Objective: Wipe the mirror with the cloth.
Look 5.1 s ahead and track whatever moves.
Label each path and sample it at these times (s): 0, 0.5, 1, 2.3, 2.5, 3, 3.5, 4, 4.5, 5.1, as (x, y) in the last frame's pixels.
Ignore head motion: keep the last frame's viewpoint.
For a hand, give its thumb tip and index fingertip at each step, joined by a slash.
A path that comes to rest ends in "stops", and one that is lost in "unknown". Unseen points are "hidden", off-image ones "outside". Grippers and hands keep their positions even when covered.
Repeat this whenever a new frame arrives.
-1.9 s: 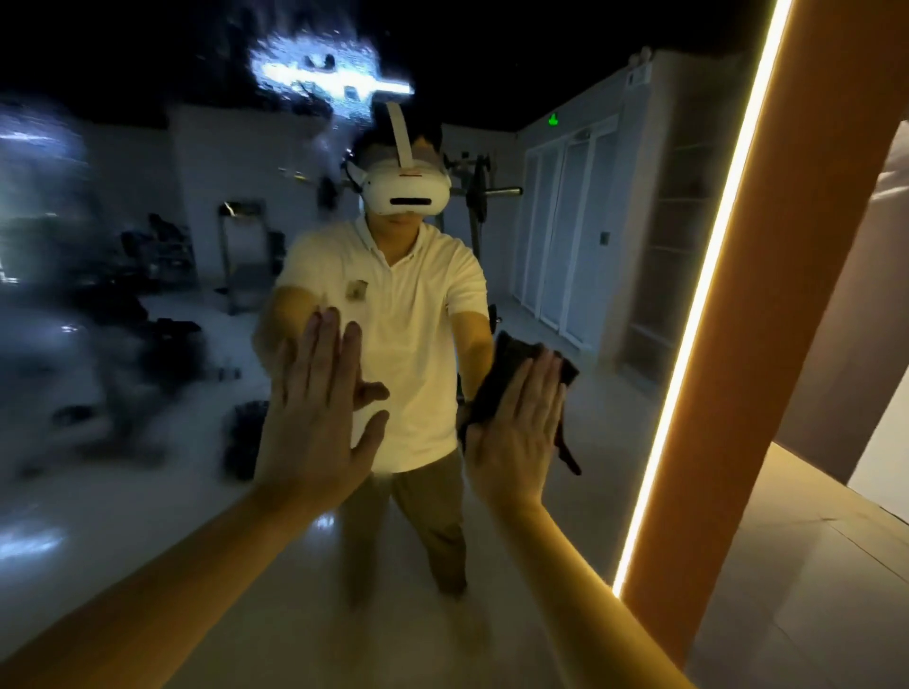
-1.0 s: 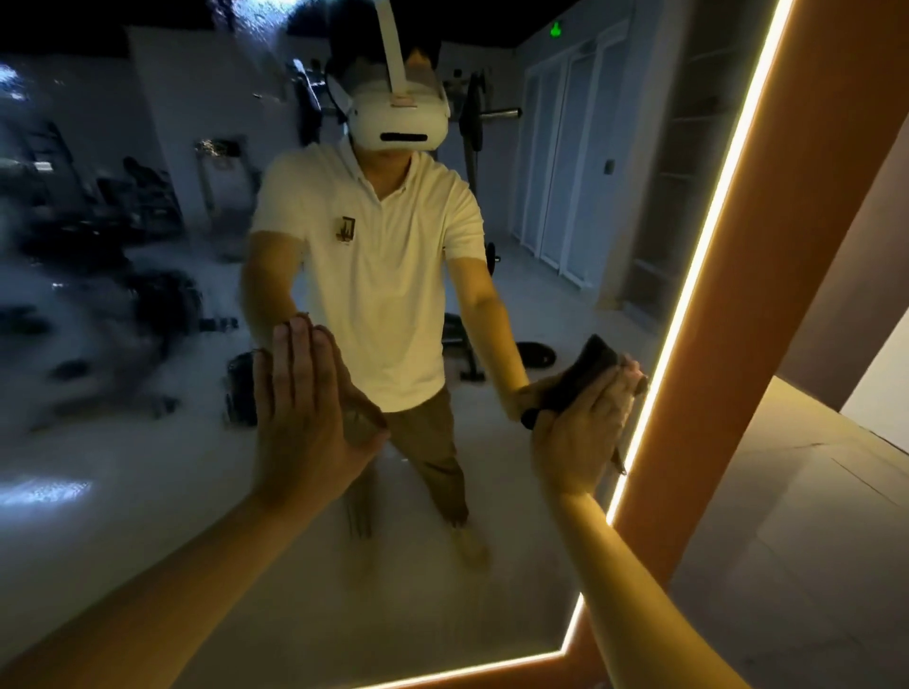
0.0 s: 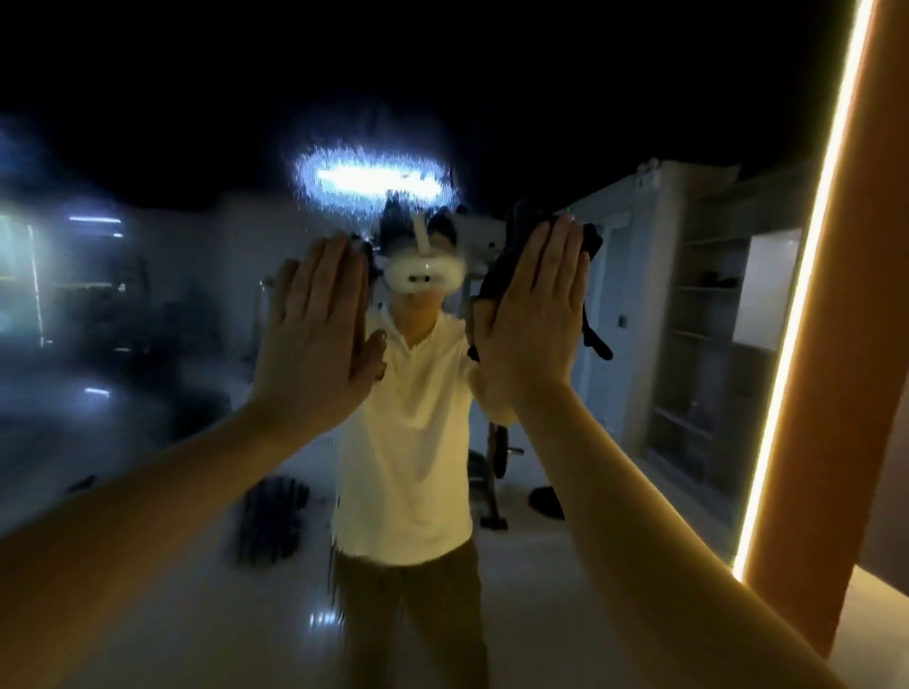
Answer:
black cloth: (534, 276) (538, 183) (381, 113) (339, 274) (489, 274) (406, 317) (364, 373) (519, 434) (244, 440) (538, 489)
left hand: (379, 325)/(345, 249) (395, 256)/(346, 180) (289, 208)/(251, 127) (258, 319)/(214, 237) (307, 337)/(251, 256) (269, 343)/(222, 262) (254, 421)/(208, 345) (281, 415)/(213, 348) (130, 508)/(106, 435) (256, 509)/(170, 451)
right hand: (497, 282)/(555, 231) (506, 190)/(548, 121) (343, 91)/(398, 19) (305, 291)/(307, 220) (458, 281)/(487, 214) (371, 319)/(410, 263) (331, 382)/(333, 314) (500, 436)/(557, 400) (202, 465)/(211, 395) (519, 494)/(570, 458)

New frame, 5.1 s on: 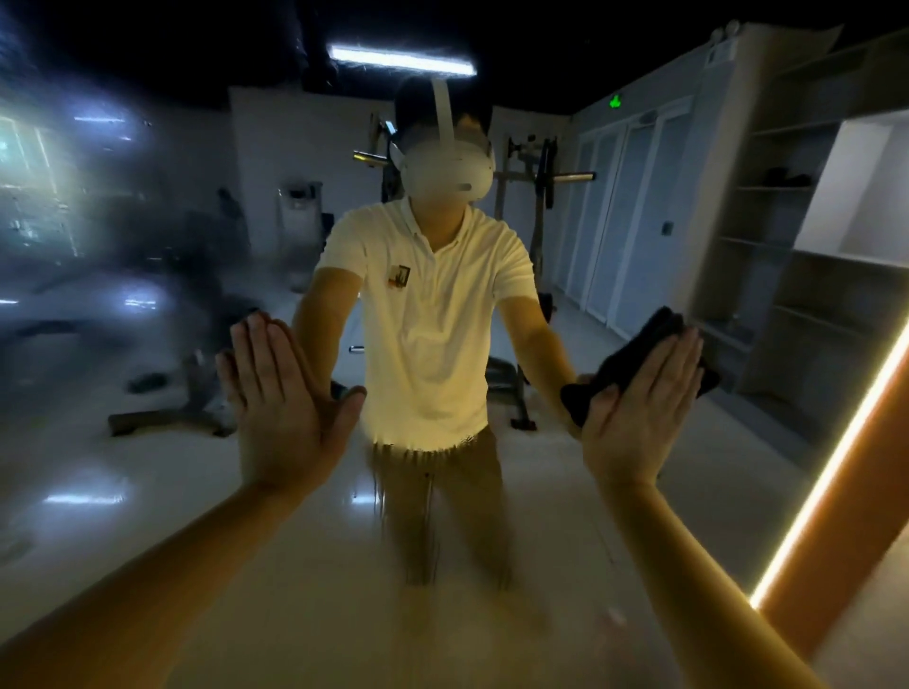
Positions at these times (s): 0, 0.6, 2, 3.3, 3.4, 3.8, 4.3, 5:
black cloth: (642, 374) (336, 425) (463, 305) (305, 20) (226, 5) outside outside outside
left hand: (357, 386)/(268, 326) (260, 474)/(228, 399) (292, 362)/(241, 279) (141, 132)/(65, 15) (86, 72)/outside outside outside outside
right hand: (622, 377)/(682, 342) (310, 451)/(295, 391) (428, 317)/(440, 249) outside (174, 18)/outside outside outside outside

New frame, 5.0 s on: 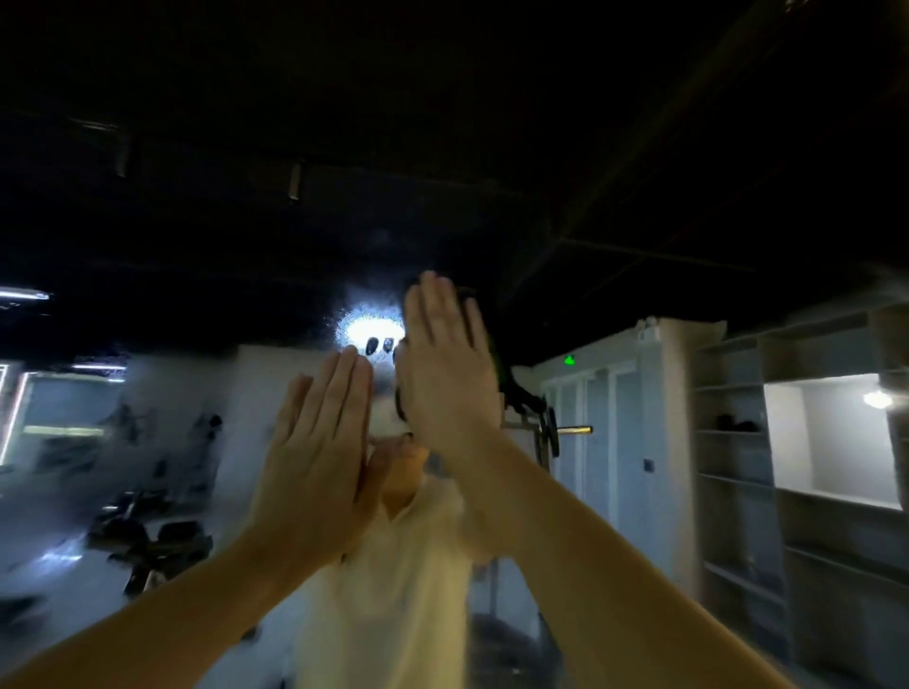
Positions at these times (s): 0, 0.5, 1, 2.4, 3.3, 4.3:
black cloth: (457, 355) (685, 434) (436, 482) (568, 584) outside outside
left hand: (389, 433)/(358, 365) (406, 456)/(360, 384) (360, 472)/(330, 398) (374, 639)/(332, 553) outside/(273, 642) outside
right hand: (406, 342)/(420, 282) (670, 411)/(691, 379) (394, 481)/(404, 421) (541, 588)/(558, 519) outside/(371, 631) outside

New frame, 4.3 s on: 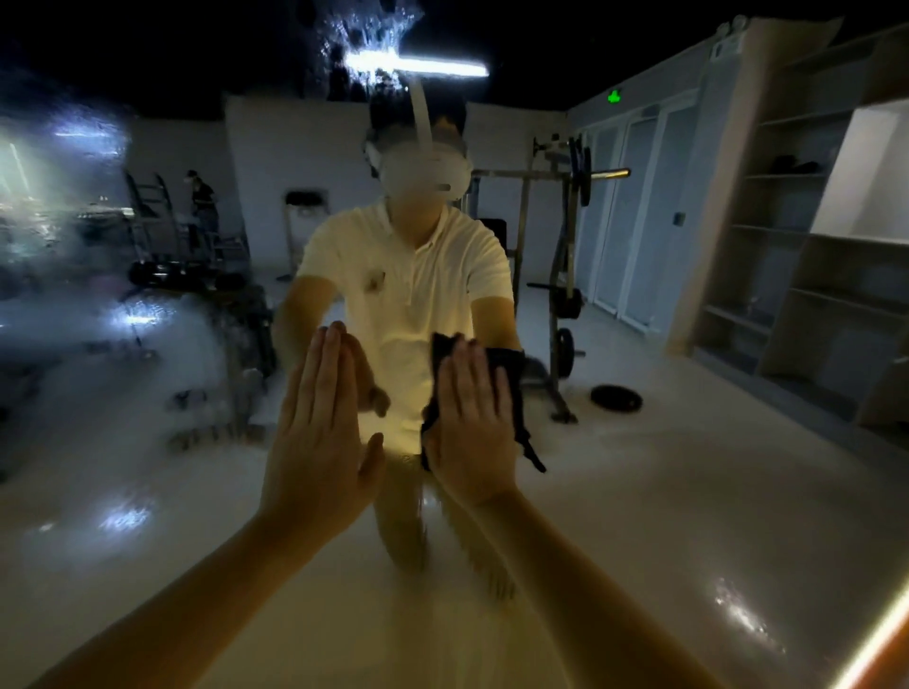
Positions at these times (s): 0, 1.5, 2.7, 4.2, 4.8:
black cloth: (476, 395) (603, 488) (436, 339) outside outside
left hand: (375, 425)/(337, 344) (421, 476)/(356, 385) (351, 347)/(291, 257) outside (86, 7)/outside
right hand: (435, 410)/(451, 348) (577, 491)/(626, 452) (418, 349)/(380, 313) outside outside

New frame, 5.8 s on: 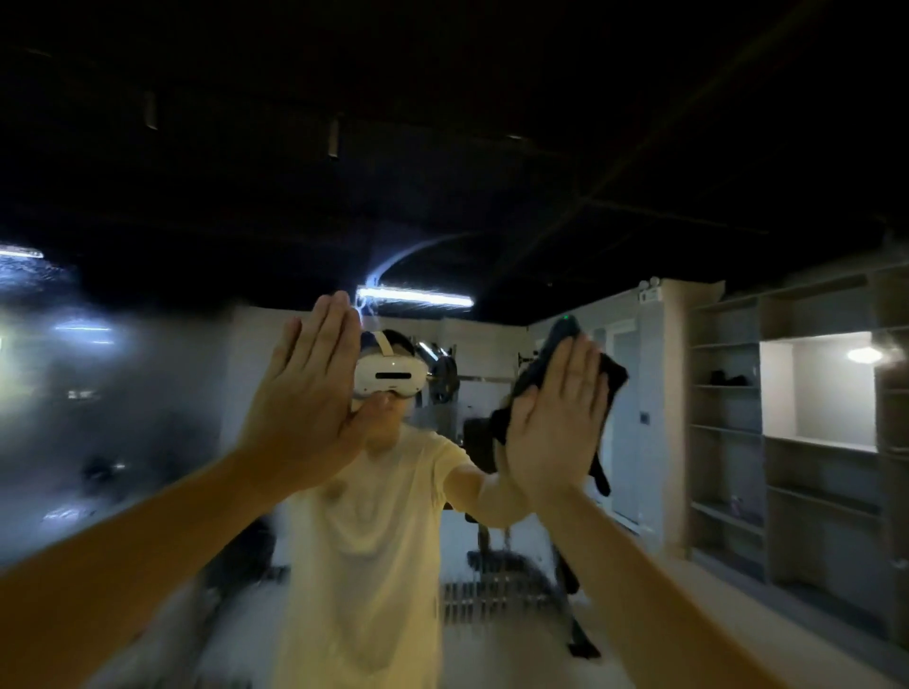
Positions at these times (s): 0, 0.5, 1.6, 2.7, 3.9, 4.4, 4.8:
black cloth: (561, 391) (453, 441) (397, 520) (415, 590) (430, 681) outside outside
left hand: (386, 384)/(346, 314) (336, 491)/(311, 415) (314, 557)/(287, 480) (298, 631)/(272, 553) outside/(263, 636) outside outside
right hand: (537, 384)/(571, 344) (419, 453)/(426, 390) (357, 537)/(370, 466) (376, 610)/(403, 537) outside/(414, 625) outside/(499, 681) outside

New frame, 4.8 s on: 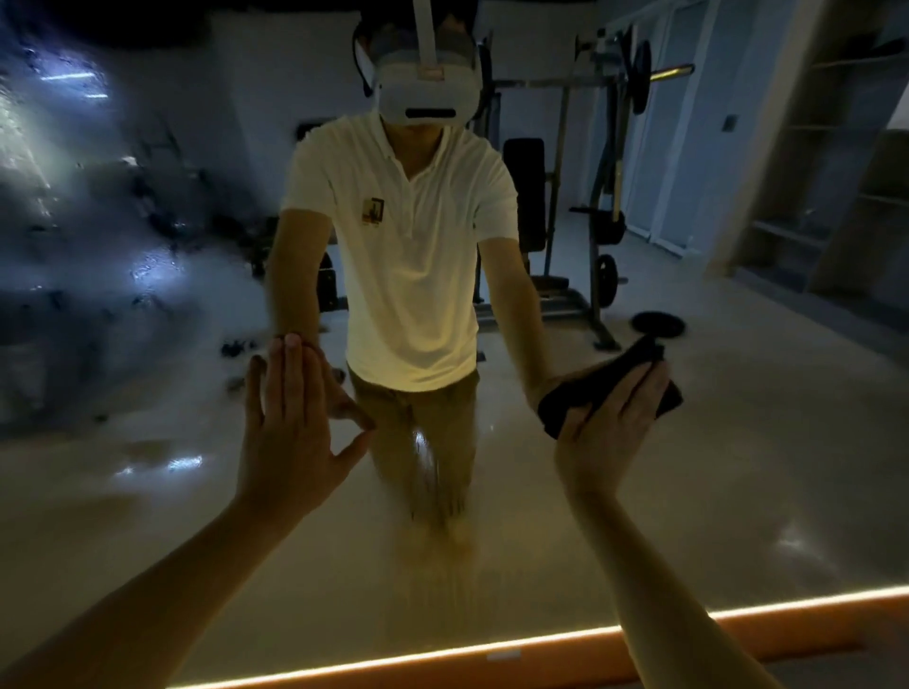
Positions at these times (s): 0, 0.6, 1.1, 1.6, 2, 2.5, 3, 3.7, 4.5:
black cloth: (614, 391) (414, 423) (512, 452) (347, 400) (350, 122) outside outside outside outside
left hand: (377, 427)/(303, 343) (343, 443)/(306, 354) (354, 449)/(311, 351) (242, 414)/(203, 329) (226, 300)/(149, 202) (191, 207)/(82, 85) outside outside outside
right hand: (593, 397)/(646, 365) (390, 438)/(397, 389) (501, 456)/(552, 423) (320, 415)/(326, 362) (313, 139)/(336, 44) (248, 19)/outside (251, 12)/outside outside outside

